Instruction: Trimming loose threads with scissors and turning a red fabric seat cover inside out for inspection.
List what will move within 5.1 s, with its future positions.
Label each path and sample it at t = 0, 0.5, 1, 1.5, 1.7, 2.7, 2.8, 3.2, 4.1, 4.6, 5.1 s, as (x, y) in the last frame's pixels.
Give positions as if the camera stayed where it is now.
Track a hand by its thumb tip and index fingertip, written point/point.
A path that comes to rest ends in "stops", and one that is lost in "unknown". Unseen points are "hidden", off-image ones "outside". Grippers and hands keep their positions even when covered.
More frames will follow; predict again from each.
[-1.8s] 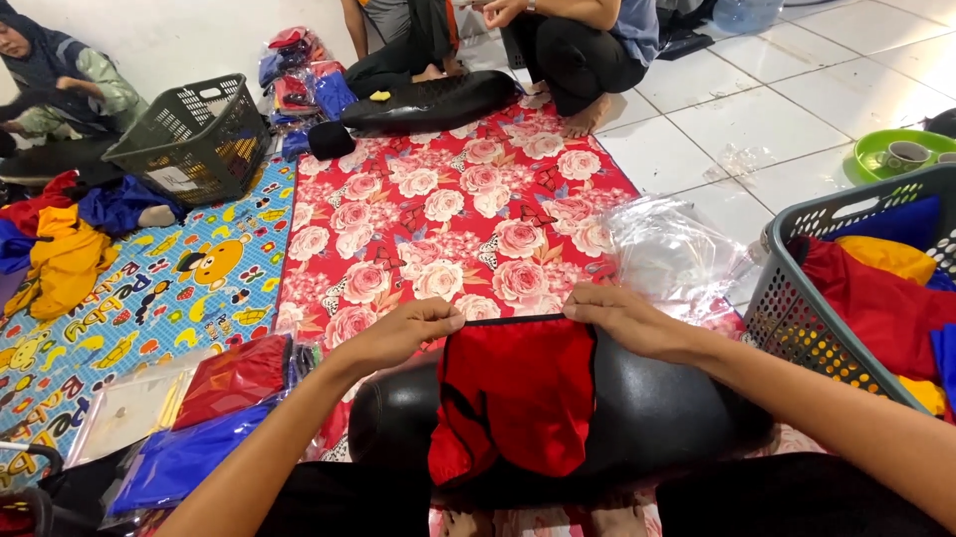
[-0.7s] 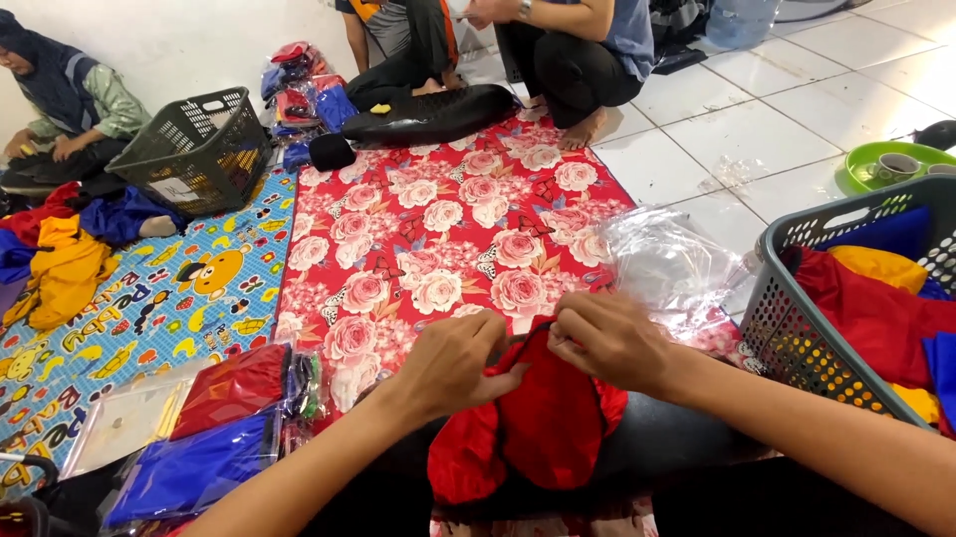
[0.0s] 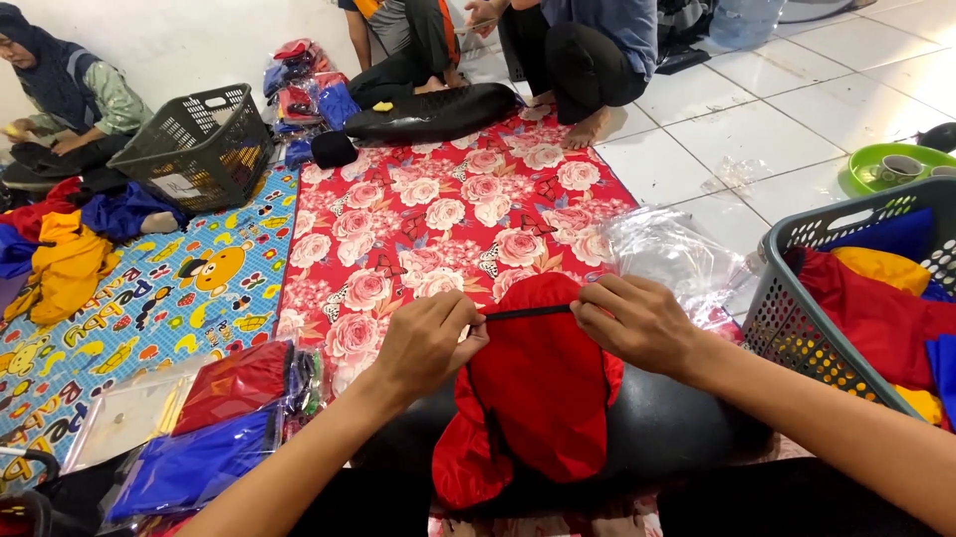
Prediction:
red fabric seat cover with black trim: (529, 385) (524, 384) (524, 390) (520, 407) (521, 405) (517, 408) (519, 405) (524, 387) stops
left hand: (479, 319)/(473, 322) (461, 306)/(453, 311) (476, 326)/(482, 320) (474, 336)/(480, 346) (475, 335)/(481, 345) (522, 330)/(517, 322) (520, 324)/(512, 323) (488, 316)/(474, 327) (473, 310)/(477, 309) (468, 318)/(475, 334) (487, 337)/(482, 323)
right hand: (577, 304)/(592, 318) (576, 297)/(591, 307) (566, 305)/(563, 301) (567, 318)/(571, 335) (568, 319)/(572, 334) (541, 321)/(554, 334) (549, 315)/(563, 328) (576, 306)/(590, 317) (569, 298)/(565, 298) (565, 310)/(566, 333) (559, 311)/(570, 306)

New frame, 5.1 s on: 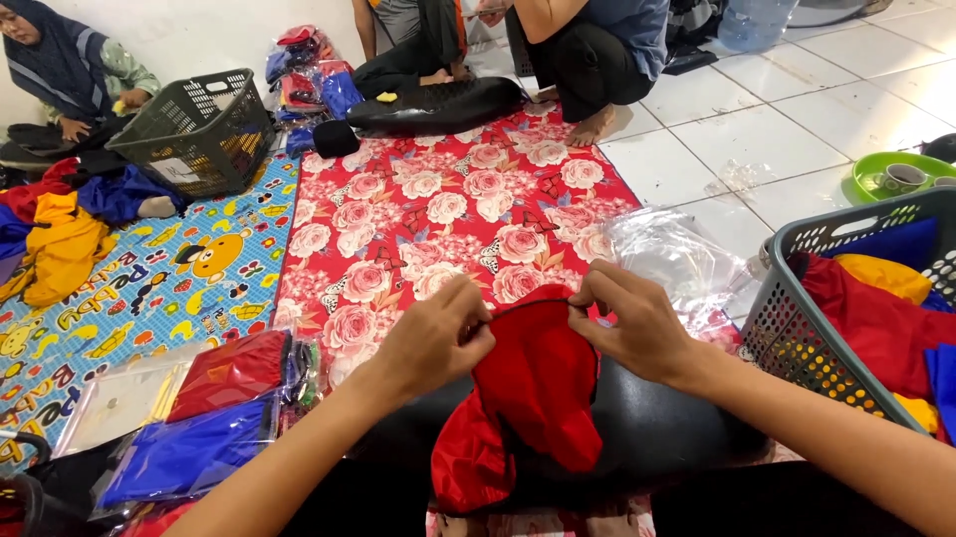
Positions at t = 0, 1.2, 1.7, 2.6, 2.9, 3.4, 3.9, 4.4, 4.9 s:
red fabric seat cover with black trim: (524, 389) (511, 375) (510, 373) (512, 384) (516, 390) (511, 401) (513, 386) stops
left hand: (492, 333)/(487, 320) (451, 290)/(439, 306) (456, 288)/(458, 284) (471, 297)/(482, 304) (491, 310)/(490, 296) (527, 348)/(523, 311) (500, 309)/(489, 315) (478, 300)/(465, 317) (443, 284)/(430, 301)
right hand: (565, 309)/(576, 305) (597, 281)/(611, 296) (594, 278)/(604, 285) (569, 307)/(565, 321) (558, 314)/(555, 307) (556, 318)/(567, 326) (580, 309)/(586, 313) (590, 295)/(589, 299) (609, 282)/(608, 284)

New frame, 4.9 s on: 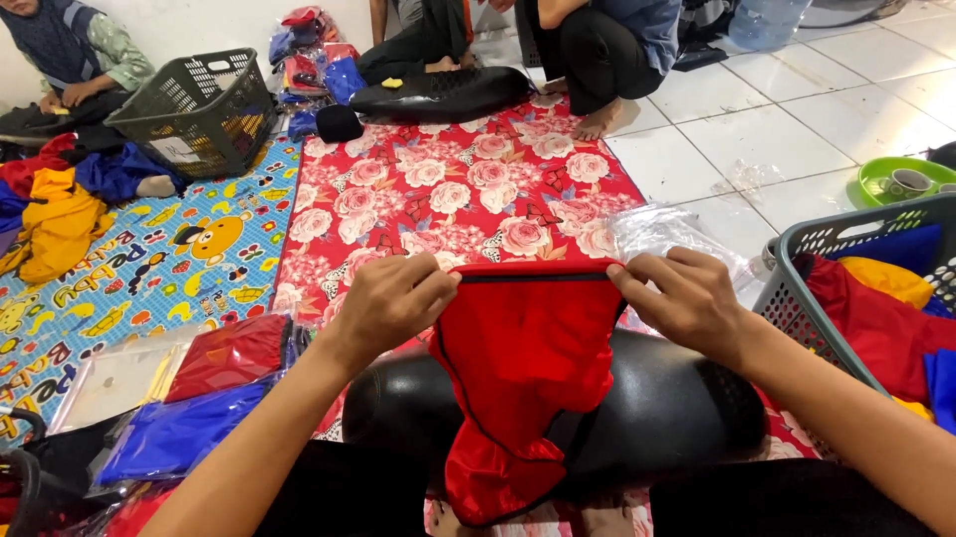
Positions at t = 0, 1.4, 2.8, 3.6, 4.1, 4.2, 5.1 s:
red fabric seat cover with black trim: (523, 376) (527, 388) (557, 384) (553, 379) (554, 398) (554, 396) (564, 401)
left hand: (453, 274)/(439, 291) (479, 282)/(489, 297) (489, 292)/(474, 298) (466, 279)/(453, 286) (493, 290)/(499, 303) (491, 286)/(494, 306) (493, 311)/(491, 301)
right hand: (621, 278)/(619, 280) (591, 287)/(586, 308) (610, 275)/(613, 281) (615, 269)/(620, 280) (575, 303)/(566, 306) (576, 297)/(567, 308) (574, 323)/(579, 318)

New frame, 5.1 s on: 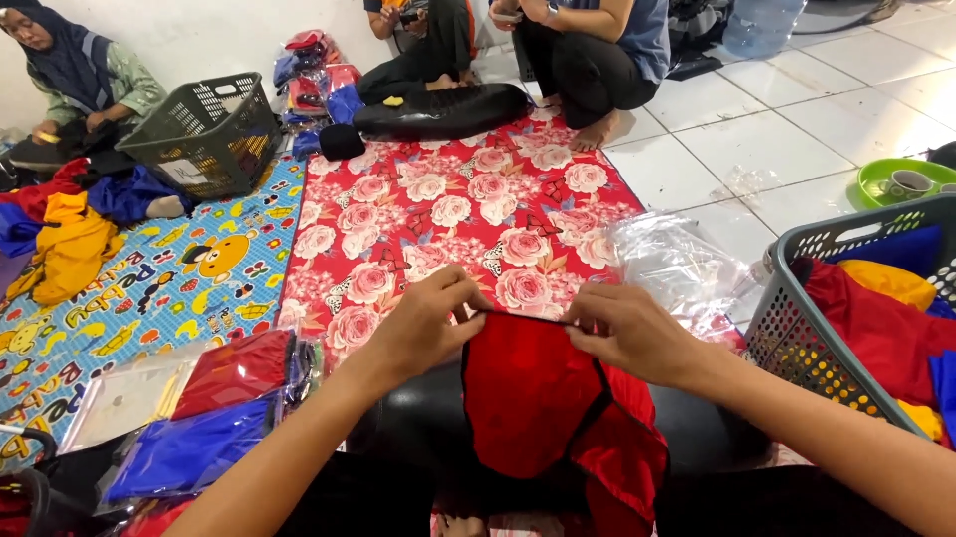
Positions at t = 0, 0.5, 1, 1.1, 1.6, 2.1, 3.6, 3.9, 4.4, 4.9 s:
red fabric seat cover with black trim: (559, 407) (571, 419) (551, 385) (551, 380) (534, 352) (546, 384) (550, 409) (548, 410) (545, 419) (532, 396)
left hand: (486, 319)/(484, 310) (534, 334)/(529, 321) (476, 303)/(468, 318) (471, 300)/(460, 321) (423, 267)/(414, 285) (484, 307)/(488, 303) (479, 321)/(495, 309) (516, 366)/(521, 322) (529, 332)/(521, 331) (503, 322)/(496, 325)
right hand: (567, 329)/(572, 324) (555, 331)/(568, 338) (599, 303)/(603, 311) (605, 300)/(607, 305) (612, 273)/(627, 291) (582, 304)/(563, 302) (564, 340)/(567, 339) (559, 326)/(566, 316) (554, 336)/(566, 343) (568, 311)/(580, 319)

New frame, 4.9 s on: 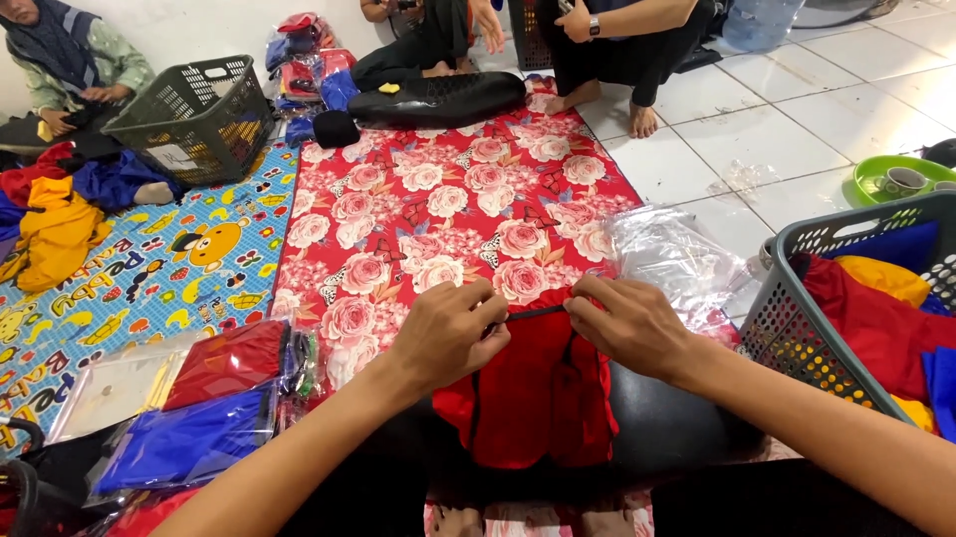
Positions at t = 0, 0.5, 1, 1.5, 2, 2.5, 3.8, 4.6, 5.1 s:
red fabric seat cover with black trim: (532, 391) (531, 365) (534, 354) (533, 381) (542, 381) (534, 397) (545, 383) (529, 380) (516, 380)
left hand: (504, 316)/(497, 319) (472, 282)/(463, 290) (478, 284)/(474, 287) (470, 289)/(475, 303) (469, 296)/(473, 287) (526, 329)/(525, 304) (504, 309)/(502, 308) (466, 308)/(461, 315) (469, 294)/(478, 296)
right hand: (570, 306)/(581, 315) (601, 273)/(606, 284) (594, 279)/(606, 282) (579, 289)/(568, 299) (588, 320)/(573, 303) (553, 319)/(560, 310) (584, 290)/(581, 297) (603, 285)/(607, 294) (586, 287)/(573, 298)

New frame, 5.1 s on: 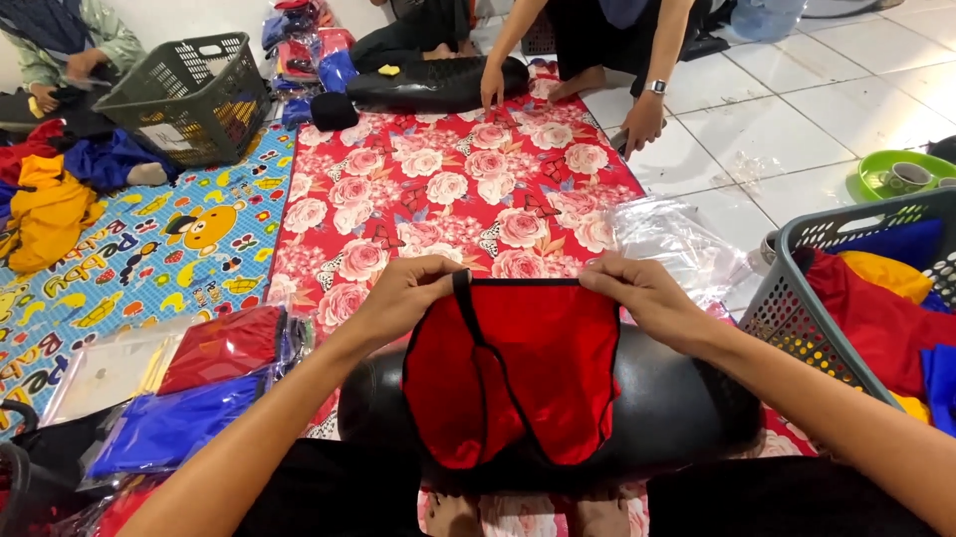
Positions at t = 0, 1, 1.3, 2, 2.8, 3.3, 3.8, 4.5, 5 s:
red fabric seat cover with black trim: (512, 370) (529, 389) (533, 411) (522, 380) (520, 366) (517, 388) (517, 388) (519, 406) (512, 390)
left hand: (466, 283)/(474, 285) (483, 346)/(496, 318) (533, 346)/(518, 314) (481, 299)/(472, 303) (455, 282)/(447, 288) (464, 301)/(476, 315) (464, 308)/(470, 318) (522, 335)/(515, 305) (485, 295)/(473, 304)
right hand: (585, 276)/(571, 288) (573, 291)/(582, 281) (550, 315)/(566, 323) (593, 290)/(593, 293) (611, 266)/(615, 272) (583, 293)/(580, 311) (577, 300)/(570, 314) (557, 306)/(566, 309) (581, 291)/(594, 301)

